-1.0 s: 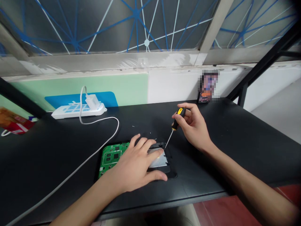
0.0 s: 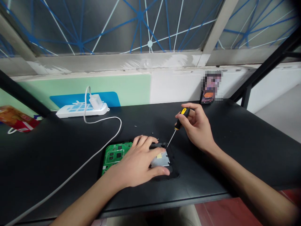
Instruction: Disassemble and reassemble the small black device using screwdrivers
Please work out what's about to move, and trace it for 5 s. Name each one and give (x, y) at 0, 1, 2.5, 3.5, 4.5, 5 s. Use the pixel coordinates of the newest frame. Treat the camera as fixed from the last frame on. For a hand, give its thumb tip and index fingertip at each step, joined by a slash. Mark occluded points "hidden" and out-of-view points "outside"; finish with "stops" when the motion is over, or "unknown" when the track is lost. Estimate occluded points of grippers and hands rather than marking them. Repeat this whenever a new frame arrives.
black and yellow screwdriver: (179, 124) (179, 124) (178, 123) (176, 129) (175, 130) (176, 133)
left hand: (169, 172)/(167, 153) (170, 175)/(166, 153) (170, 175)/(166, 153) (170, 173)/(165, 153) (159, 190)/(159, 145) (159, 190)/(160, 147)
right hand: (179, 115)/(182, 107) (178, 116)/(182, 107) (177, 117)/(182, 107) (183, 129)/(185, 112) (185, 127)/(179, 110) (188, 130)/(182, 114)

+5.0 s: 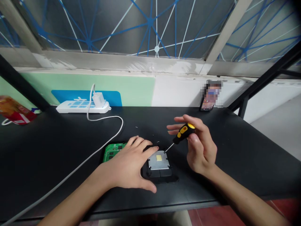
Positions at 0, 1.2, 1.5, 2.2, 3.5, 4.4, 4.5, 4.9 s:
right hand: (191, 134)/(187, 118) (185, 137)/(183, 120) (176, 140)/(184, 126) (186, 135)/(186, 116) (175, 141)/(183, 125) (180, 139)/(182, 122) (180, 138)/(183, 121) (177, 137)/(182, 123)

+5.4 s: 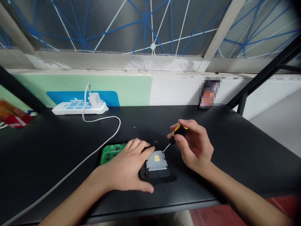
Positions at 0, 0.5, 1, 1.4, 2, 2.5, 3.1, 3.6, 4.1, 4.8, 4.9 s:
black and yellow screwdriver: (175, 136) (182, 125) (169, 130) (168, 130) (176, 127) (183, 138) (180, 139) (182, 138) stops
left hand: (152, 191)/(156, 149) (158, 178)/(153, 140) (137, 138)/(144, 134) (138, 140)/(146, 136) (144, 144)/(148, 139) (153, 166)/(160, 162) (156, 173)/(161, 167) (159, 177)/(165, 169) (162, 179)/(166, 169) (162, 177)/(166, 169) (162, 177)/(166, 169)
right hand: (174, 137)/(180, 123) (182, 126)/(195, 114) (170, 132)/(180, 122) (169, 133)/(179, 123) (178, 126)/(187, 116) (186, 127)/(186, 118) (181, 129)/(181, 120) (181, 128)/(183, 119) (182, 128)/(184, 119) stops

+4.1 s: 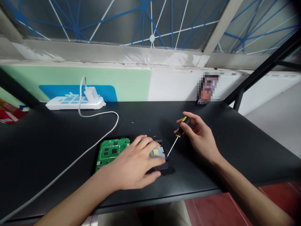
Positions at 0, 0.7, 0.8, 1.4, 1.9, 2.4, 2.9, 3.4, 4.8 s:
black and yellow screwdriver: (181, 132) (182, 132) (182, 132) (185, 134) (187, 137) (184, 135) (186, 137) (187, 137) (175, 136)
left hand: (161, 172)/(165, 162) (160, 170)/(165, 162) (160, 170)/(164, 162) (160, 170)/(165, 162) (160, 169)/(164, 162) (159, 169)/(164, 162) (160, 169)/(164, 162) (160, 169)/(164, 162) (156, 184)/(154, 140)
right hand: (181, 122)/(183, 114) (183, 123)/(185, 113) (183, 123)/(185, 113) (187, 128)/(194, 115) (190, 131)/(198, 120) (186, 128)/(190, 114) (189, 131)/(195, 117) (191, 132)/(199, 119) (187, 133)/(178, 115)

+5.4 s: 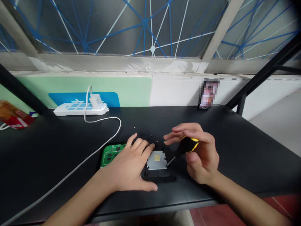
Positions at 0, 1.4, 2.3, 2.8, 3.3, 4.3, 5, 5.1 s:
black and yellow screwdriver: (183, 149) (181, 149) (184, 155) (181, 148) (182, 152) (184, 159) (182, 152) (182, 149)
right hand: (187, 154)/(187, 134) (190, 153)/(186, 134) (175, 154)/(188, 139) (183, 150)/(189, 129) unknown

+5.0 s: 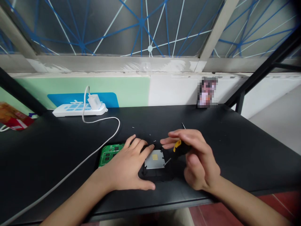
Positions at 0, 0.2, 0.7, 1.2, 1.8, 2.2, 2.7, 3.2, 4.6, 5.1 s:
black and yellow screwdriver: (178, 151) (178, 148) (179, 150) (179, 153) (180, 152) (181, 159) (176, 155) (176, 153) (170, 129) (169, 129)
left hand: (155, 189)/(157, 148) (155, 189)/(157, 148) (155, 189)/(156, 148) (154, 189)/(155, 148) (155, 189)/(156, 148) (155, 189)/(156, 148) (155, 189)/(157, 148) (155, 188)/(156, 148) (136, 136)/(139, 130) (138, 138)/(139, 131)
right hand: (188, 159)/(183, 137) (183, 152)/(182, 129) (187, 154)/(179, 134) (190, 158)/(180, 140) (184, 162)/(184, 141) (171, 164)/(184, 152) (175, 156)/(179, 142) (172, 156)/(181, 141) (170, 132)/(177, 122) (170, 132)/(177, 123)

